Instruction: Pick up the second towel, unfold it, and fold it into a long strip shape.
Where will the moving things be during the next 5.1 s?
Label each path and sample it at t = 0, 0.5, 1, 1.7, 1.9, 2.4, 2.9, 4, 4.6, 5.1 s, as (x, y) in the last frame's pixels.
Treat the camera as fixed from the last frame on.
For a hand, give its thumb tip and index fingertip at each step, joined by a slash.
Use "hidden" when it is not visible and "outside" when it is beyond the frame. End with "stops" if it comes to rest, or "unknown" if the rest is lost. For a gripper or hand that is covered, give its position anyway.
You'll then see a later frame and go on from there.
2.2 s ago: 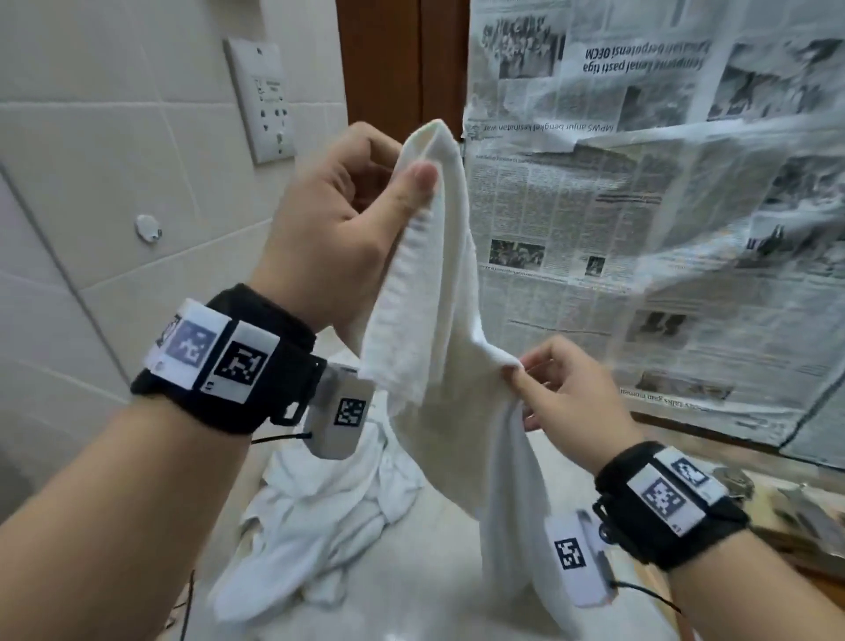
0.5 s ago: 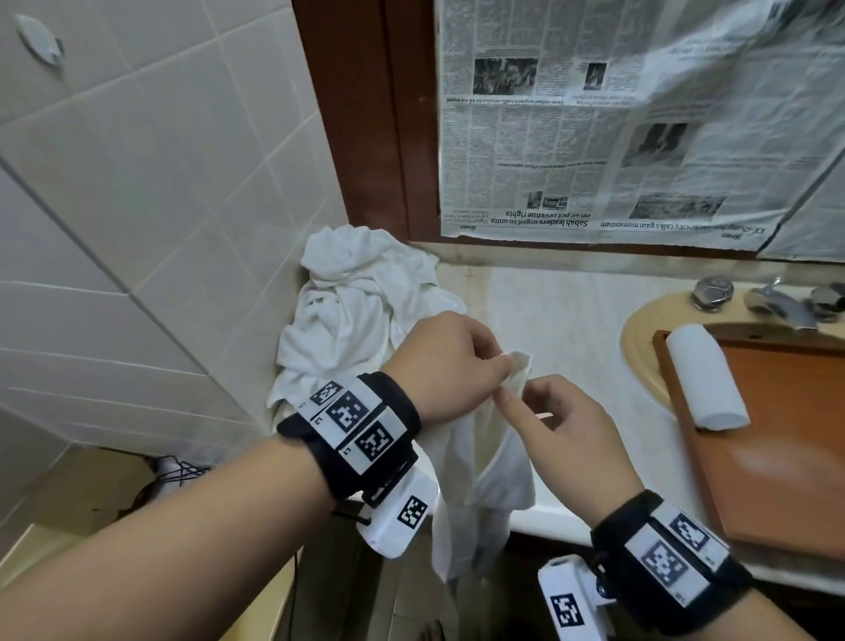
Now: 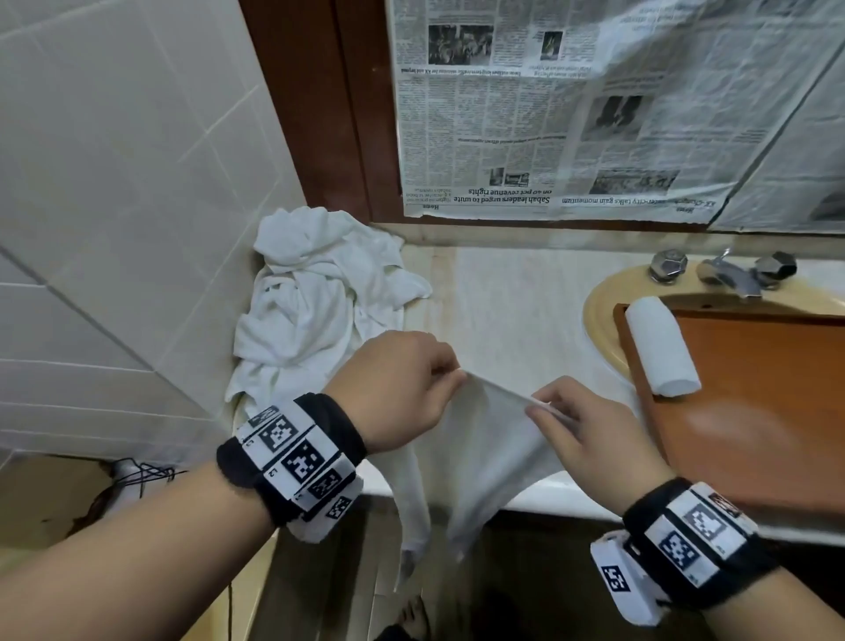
white hand towel: (482, 456) (503, 480) (530, 487) (546, 434) (546, 406) (519, 364) (510, 362) (507, 375) (468, 342) (471, 363)
left hand: (464, 371)/(453, 383) (431, 411)/(423, 410) (395, 433)/(394, 433) (420, 350)/(417, 357) (434, 293)/(424, 302) (444, 233)/(437, 242) (461, 264)/(438, 258) (608, 378)/(592, 390) (483, 328)/(490, 348) (465, 374)/(436, 368)
right hand: (533, 410)/(537, 416) (634, 452)/(629, 453) (682, 470)/(664, 465) (664, 367)/(664, 373) (653, 300)/(655, 309) (594, 237)/(595, 245) (575, 265)/(582, 273) (582, 253)/(585, 252) (513, 222)/(512, 234) (465, 310)/(455, 286)

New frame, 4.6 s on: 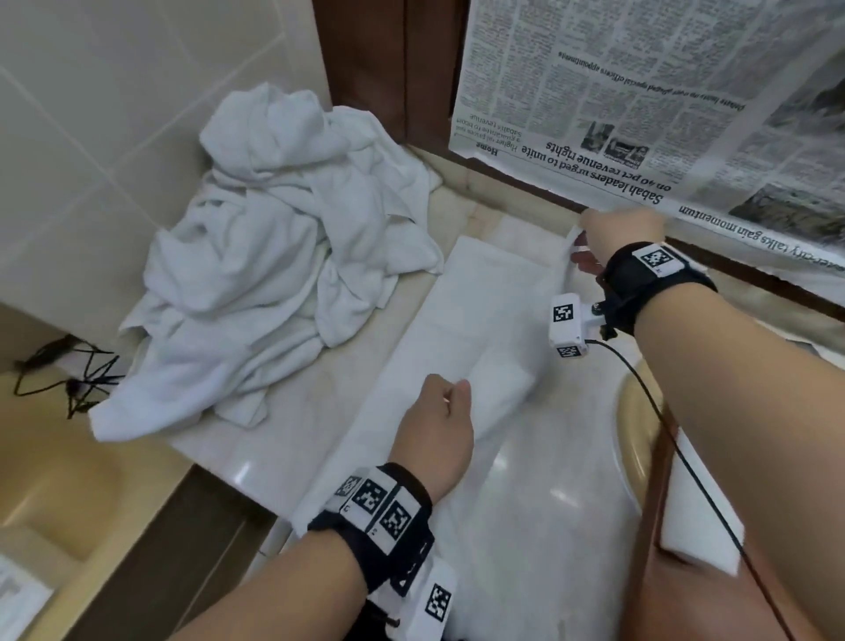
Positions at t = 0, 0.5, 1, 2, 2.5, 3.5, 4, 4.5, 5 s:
white hand towel: (442, 370) (447, 383) (468, 407) (430, 442) (460, 414) (465, 417) stops
left hand: (460, 374)/(457, 404) (428, 401)/(399, 376) (434, 408)/(423, 399) (223, 550)/(272, 526) (381, 446)/(358, 438) (353, 440)/(345, 465) (342, 450)/(334, 473) (350, 436)/(333, 461) (360, 464)/(337, 501)
right hand: (587, 219)/(578, 234) (472, 310)/(476, 271) (529, 335)/(549, 291) (529, 334)/(545, 295) (568, 280)/(580, 263) (550, 268)/(559, 271) stops

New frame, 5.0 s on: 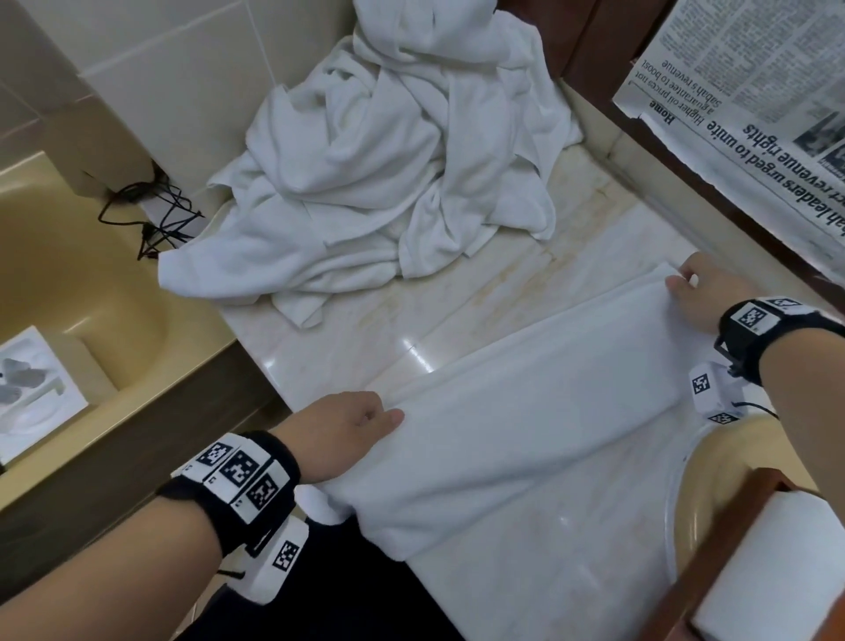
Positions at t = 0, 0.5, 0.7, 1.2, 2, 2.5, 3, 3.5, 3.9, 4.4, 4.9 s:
white hand towel: (515, 407) (508, 412) (511, 411) (519, 412) (537, 381) (533, 372) (547, 377) (561, 380) (573, 370) (546, 392) (537, 402)
left hand: (400, 408)/(366, 434) (376, 407)/(352, 436) (374, 416)/(350, 441) (419, 431)/(412, 390) (474, 531)/(509, 441) (479, 519)/(506, 418) (488, 529)/(503, 406) (443, 537)/(465, 440) (355, 506)/(412, 472) (367, 519)/(410, 475) (359, 504)/(378, 494)
right hand: (674, 278)/(686, 285) (674, 277)/(688, 285) (673, 278)/(687, 285) (673, 279)/(699, 255) (581, 334)/(646, 251) (534, 378)/(574, 297) (562, 349)/(595, 261) (562, 360)/(590, 276) (449, 530)/(497, 442) (416, 577)/(467, 524) (425, 599)/(440, 547)

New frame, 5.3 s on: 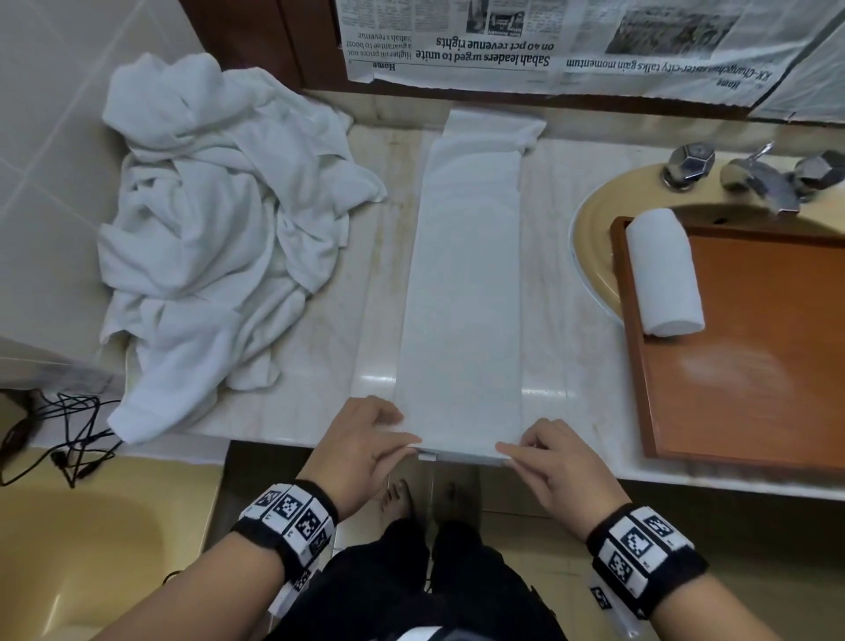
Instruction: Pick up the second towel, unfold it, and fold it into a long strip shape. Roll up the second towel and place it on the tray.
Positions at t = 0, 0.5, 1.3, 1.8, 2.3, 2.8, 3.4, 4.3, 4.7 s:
white hand towel: (465, 291) (466, 289) (465, 286) (468, 284) (467, 276) (468, 273) (467, 271) (467, 266) (467, 264)
left hand: (413, 446)/(418, 440) (418, 424)/(394, 424) (428, 438)/(421, 429) (425, 418)/(420, 417) (433, 400)/(410, 407) (427, 408)/(408, 410) (397, 427)/(410, 397) (421, 384)/(404, 382) (422, 380)/(412, 391)
right hand: (511, 462)/(497, 451) (505, 443)/(523, 428) (505, 472)/(496, 457) (512, 448)/(508, 442) (511, 421)/(513, 416) (510, 422)/(491, 416) (518, 443)/(500, 425) (510, 398)/(510, 383) (516, 407)/(505, 396)

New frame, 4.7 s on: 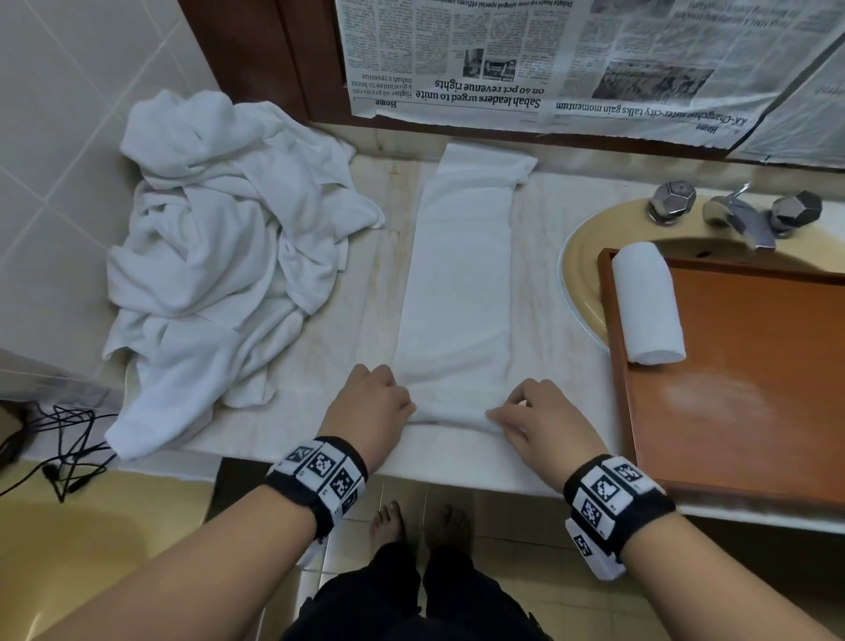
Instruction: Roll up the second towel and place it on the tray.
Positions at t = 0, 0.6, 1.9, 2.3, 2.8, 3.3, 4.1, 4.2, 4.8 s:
left hand: (413, 402)/(403, 412) (403, 425)/(400, 413) (406, 395)/(402, 400) (405, 428)/(395, 412) (407, 406)/(396, 395) (406, 381)/(396, 384) (407, 400)/(402, 387) (412, 407)/(402, 388) (410, 408)/(401, 390)
right hand: (504, 430)/(493, 420) (500, 449)/(494, 425) (498, 416)/(492, 420) (502, 448)/(497, 426) (505, 430)/(498, 409) (501, 406)/(495, 397) (504, 406)/(495, 393) (502, 416)/(495, 395) (494, 402)/(493, 380)

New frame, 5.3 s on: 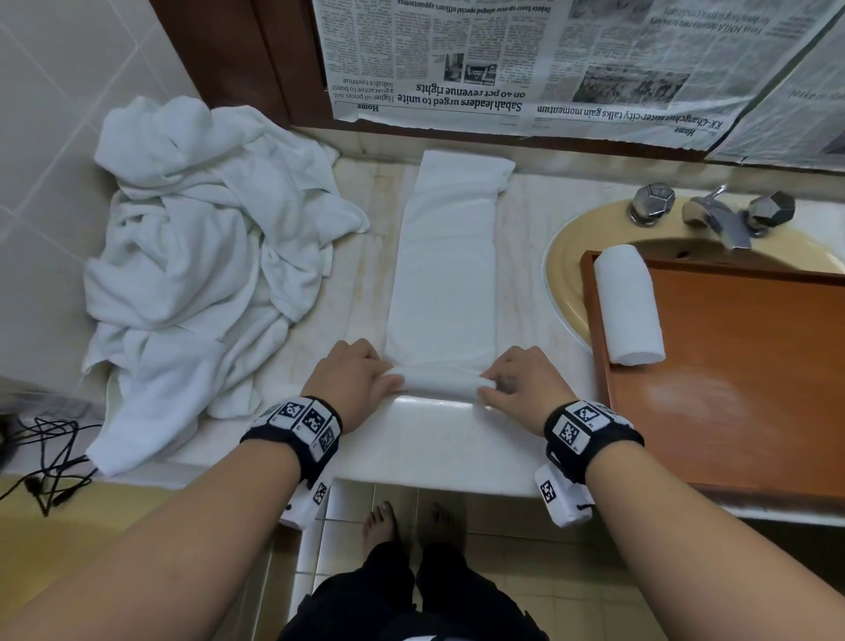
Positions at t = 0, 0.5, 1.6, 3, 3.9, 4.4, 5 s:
white hand towel: (445, 282) (443, 279) (444, 276) (445, 268) stops
left hand: (398, 373)/(391, 378) (404, 361)/(381, 363) (401, 378)/(396, 363) (403, 332)/(395, 346) (406, 337)/(392, 353) (411, 323)/(403, 319) (418, 352)/(414, 328)
right hand: (478, 387)/(481, 384) (482, 374)/(494, 365) (483, 384)/(482, 361) (490, 346)/(494, 350) (496, 351)/(491, 338) (496, 340)/(501, 331) (496, 360)/(494, 332)

